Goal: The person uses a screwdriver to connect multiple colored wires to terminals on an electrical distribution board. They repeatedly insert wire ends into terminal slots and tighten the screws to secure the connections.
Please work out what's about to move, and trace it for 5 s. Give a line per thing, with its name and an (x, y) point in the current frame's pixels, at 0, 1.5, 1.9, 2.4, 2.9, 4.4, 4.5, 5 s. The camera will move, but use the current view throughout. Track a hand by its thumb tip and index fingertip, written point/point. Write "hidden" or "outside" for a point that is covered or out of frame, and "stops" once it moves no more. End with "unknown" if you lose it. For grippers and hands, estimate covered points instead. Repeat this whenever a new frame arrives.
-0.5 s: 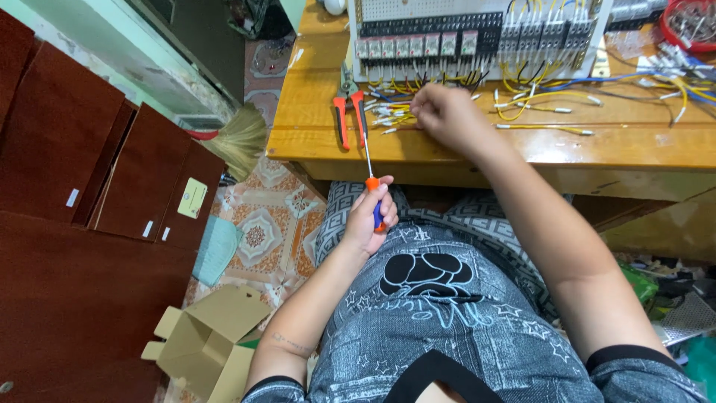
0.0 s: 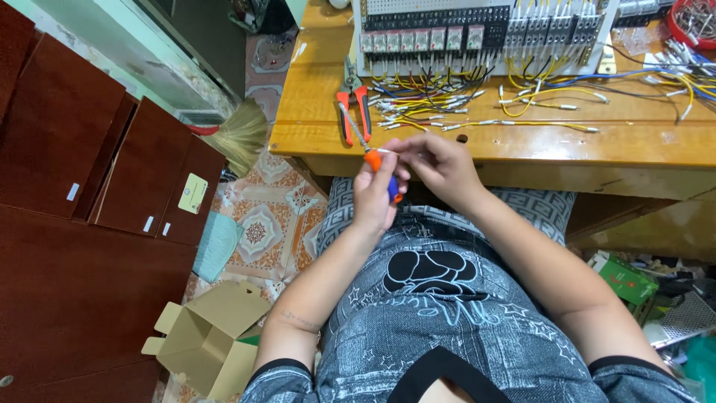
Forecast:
orange and blue screwdriver: (374, 160) (382, 138) (393, 119) (392, 107) (372, 96) (399, 128) (400, 127) (422, 121)
short black wire with white ferrules: hidden hidden hidden hidden hidden (446, 141) (446, 137) (450, 123)
short yellow wire with white ferrules: (396, 153) (523, 121) hidden hidden hidden (535, 113) stops
left hand: (391, 157)/(394, 147) (387, 137)/(393, 125) (378, 126)/(394, 111) (379, 116)/(396, 109) (365, 108)/(383, 85) (431, 130)/(426, 115) (433, 129)/(428, 114) (445, 123)/(441, 107)
right hand: (402, 155)/(396, 143) (503, 120)/(502, 112) (535, 99)/(548, 86) (537, 100)/(545, 87) (533, 100)/(542, 88) (466, 123)/(469, 111) (469, 121)/(473, 108) (457, 114)/(461, 100)

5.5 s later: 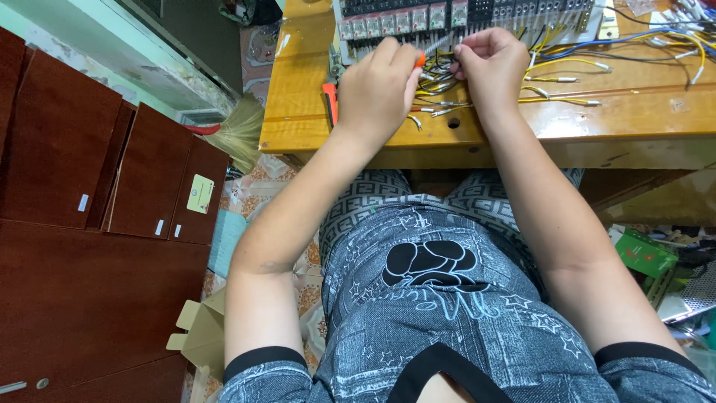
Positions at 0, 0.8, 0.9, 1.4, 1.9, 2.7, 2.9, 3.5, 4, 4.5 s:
orange and blue screwdriver: (418, 60) (428, 51) (429, 50) (430, 53) (434, 55) (434, 48) (442, 36) (453, 31) (463, 45) (466, 45)
left hand: (417, 71)/(411, 65) (420, 58)/(418, 59) (421, 57)/(418, 60) (422, 58)/(419, 62) (424, 60)/(422, 64) (424, 54)/(429, 59) (455, 51)/(450, 51) (458, 56)/(476, 21) (474, 47)/(483, 34) (474, 51)/(494, 28)
right hand: (457, 44)/(460, 48) (462, 44)/(459, 47) (462, 45)/(460, 47) (463, 45)/(459, 46) (463, 44)/(460, 46) (462, 45)/(472, 50) (469, 47)/(474, 53) (465, 47)/(473, 53) (470, 39)/(470, 43) (468, 43)/(469, 47)

